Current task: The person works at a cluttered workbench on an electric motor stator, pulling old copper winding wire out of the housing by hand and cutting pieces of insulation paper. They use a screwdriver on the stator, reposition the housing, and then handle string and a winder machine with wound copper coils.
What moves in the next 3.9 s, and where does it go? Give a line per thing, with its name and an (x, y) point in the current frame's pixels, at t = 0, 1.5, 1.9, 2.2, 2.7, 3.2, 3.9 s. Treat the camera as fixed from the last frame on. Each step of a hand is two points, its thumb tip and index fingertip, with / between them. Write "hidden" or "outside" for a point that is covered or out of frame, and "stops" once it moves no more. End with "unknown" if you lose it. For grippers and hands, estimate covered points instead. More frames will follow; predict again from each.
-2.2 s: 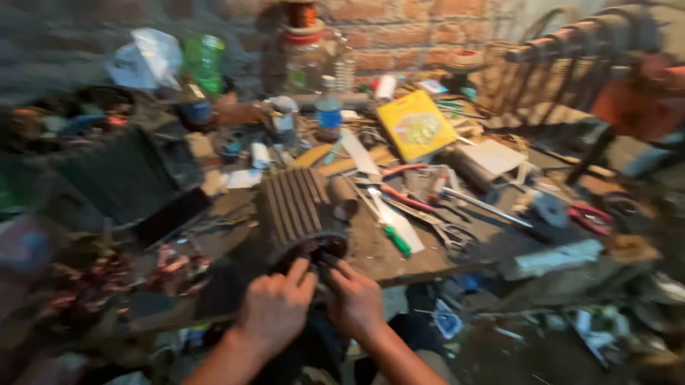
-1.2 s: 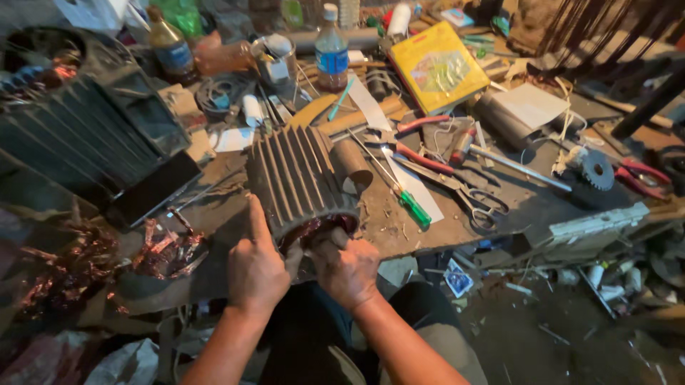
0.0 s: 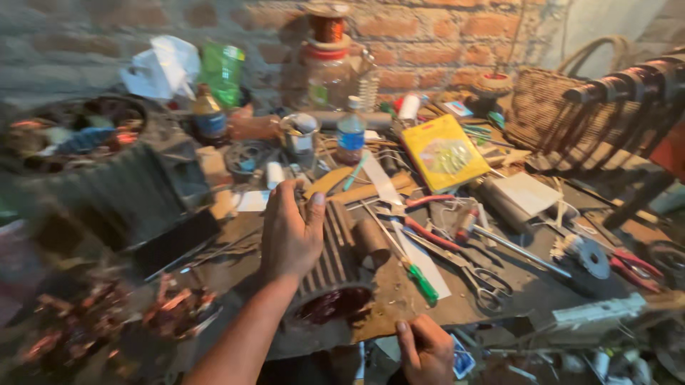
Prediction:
small finned motor stator housing: (326, 260) (328, 266) (328, 275) (328, 272) (326, 271) (329, 270) (337, 282)
white insulation paper sheet: (526, 194) (526, 194) (526, 194) (526, 194) (526, 194) (515, 201) (410, 210)
left hand: (324, 199)/(303, 188) (323, 221)/(311, 209) (324, 222)/(312, 206) (327, 223)/(311, 210) (324, 230)/(310, 212) (328, 232)/(313, 212) (341, 228)/(334, 225)
right hand: (401, 324)/(405, 335) (345, 353)/(354, 359) (324, 364)/(335, 367) (331, 374)/(343, 384) (322, 363)/(324, 349) (490, 219)/(508, 204) (438, 230)/(437, 221)

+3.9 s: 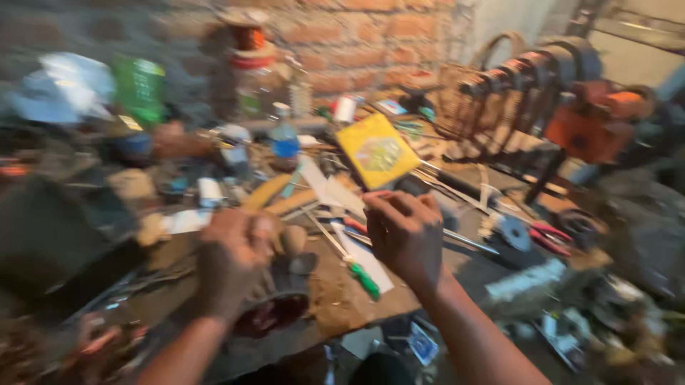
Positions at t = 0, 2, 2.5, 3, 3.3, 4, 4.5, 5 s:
small finned motor stator housing: (268, 283) (267, 306) stops
white insulation paper sheet: (345, 197) (248, 210) (264, 211) (278, 213) (281, 214) (281, 217) (287, 213) (299, 218)
large metal scissors: hidden (328, 322) (287, 319) (267, 317) (268, 318) (271, 320) (273, 320) (280, 307)
left hand: (270, 225)/(263, 223) (202, 241)/(208, 242) (213, 247)/(214, 258) (223, 250)/(226, 262) (227, 250)/(226, 260) (226, 225)/(226, 243) (229, 222)/(229, 230) (238, 200)/(240, 215)
right hand: (370, 212)/(367, 204) (356, 350)/(358, 342) (299, 368)/(298, 351) (270, 366)/(273, 369) (271, 366)/(274, 370) (273, 372)/(279, 372) (270, 377)/(278, 373) (283, 354)/(291, 360)

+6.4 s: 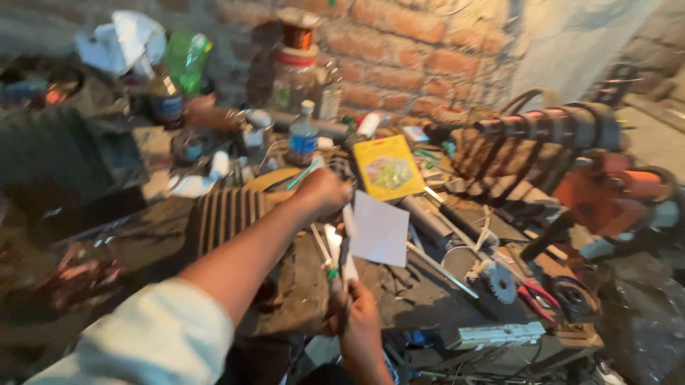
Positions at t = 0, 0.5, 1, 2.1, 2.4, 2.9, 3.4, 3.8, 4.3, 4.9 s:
white insulation paper sheet: (380, 229) (383, 262) stops
narrow white paper strip: (348, 219) (324, 287) outside outside outside outside outside outside outside outside
large metal scissors: (344, 267) (368, 269) (366, 277) stops
left hand: (350, 197)/(345, 205) (332, 250)/(328, 242) outside/(240, 383) outside outside outside outside outside outside outside
right hand: (337, 281)/(332, 297) (360, 287)/(377, 290) outside/(263, 372) outside outside outside outside outside (242, 341)/(237, 303) (249, 329)/(251, 325)

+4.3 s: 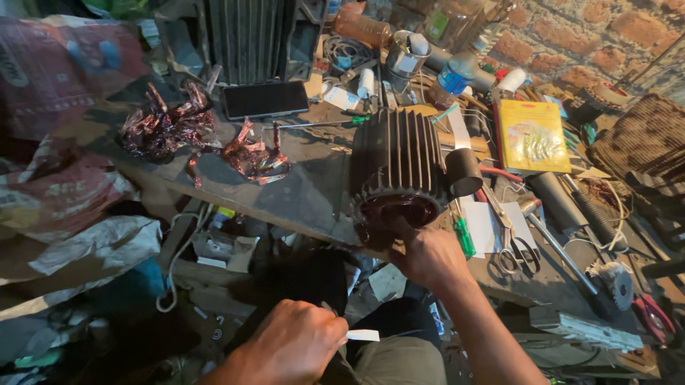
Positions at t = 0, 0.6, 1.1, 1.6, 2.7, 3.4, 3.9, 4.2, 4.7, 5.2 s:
small finned motor stator housing: (398, 173) (398, 173) (398, 173) (398, 173) (442, 178) (413, 182) stops
narrow white paper strip: (362, 336) (335, 326) (345, 339) (349, 144) (450, 105) (389, 112) (412, 290) (388, 326) (387, 338) (378, 333)
left hand: (340, 342)/(326, 341) (317, 337)/(302, 336) (329, 347)/(315, 347) (336, 167)/(339, 174) (436, 116)/(428, 121) (389, 124)/(383, 127) (378, 283)/(381, 281) (379, 328)/(377, 322) (382, 346)/(383, 335) (366, 346)/(367, 330)
right hand: (390, 253)/(390, 219) (384, 245)/(384, 241) (382, 243)/(394, 205) (455, 206)/(476, 188) (530, 174)/(496, 158) (481, 161)/(472, 151) (429, 319)/(455, 288) (412, 347)/(411, 327) (395, 354)/(402, 334) (387, 352)/(391, 329)

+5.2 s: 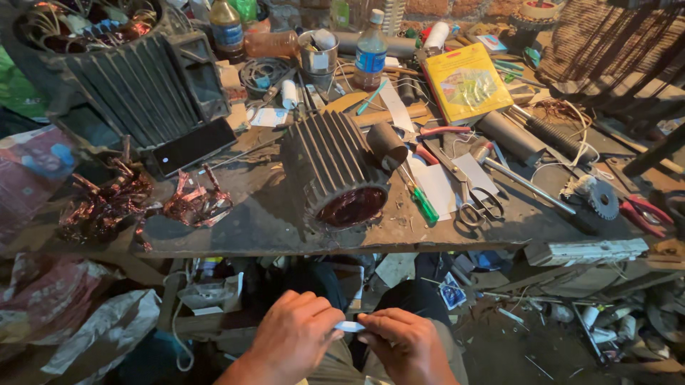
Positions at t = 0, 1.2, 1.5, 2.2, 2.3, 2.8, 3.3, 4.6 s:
narrow white paper strip: (349, 326) (351, 323) (344, 332) (396, 289) (398, 286) (384, 269) hidden hidden
left hand: (340, 343)/(335, 327) (323, 330)/(326, 322) (323, 341)/(326, 337) (378, 245)/(343, 200) (376, 245)/(346, 200) (362, 252)/(351, 208) (355, 270)/(350, 273) (324, 299)/(324, 270)
right hand: (366, 342)/(361, 318) (376, 346)/(369, 317) (353, 343)/(350, 331) (404, 300)/(406, 291) (406, 299)/(407, 290) (393, 276)/(396, 269) (359, 219)/(356, 212) (356, 224)/(360, 222)

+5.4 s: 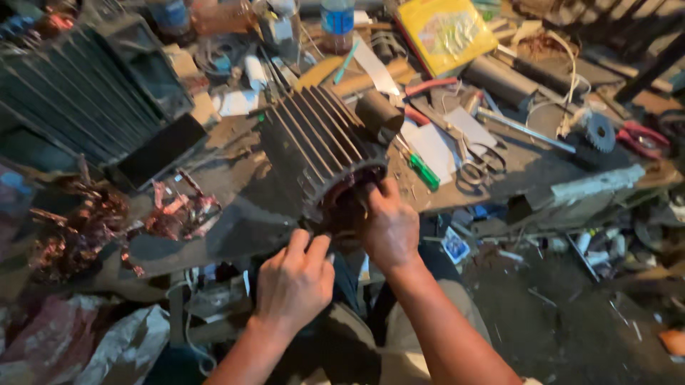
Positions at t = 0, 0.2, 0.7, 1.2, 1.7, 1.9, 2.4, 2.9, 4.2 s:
left hand: (332, 262)/(328, 242) (342, 266)/(339, 242) (341, 224)/(339, 236) (343, 223)/(342, 232) (344, 224)/(343, 230) (342, 222)/(340, 225) (344, 221)/(343, 234) (346, 219)/(346, 230) (355, 216)/(355, 223)
right hand: (357, 207)/(362, 191) (354, 206)/(365, 196) (352, 201)/(360, 204) (348, 204)/(357, 205) (351, 208)/(357, 207) (347, 201)/(352, 197) (346, 198)/(355, 194) (349, 197)/(362, 195) (374, 228)/(366, 199)

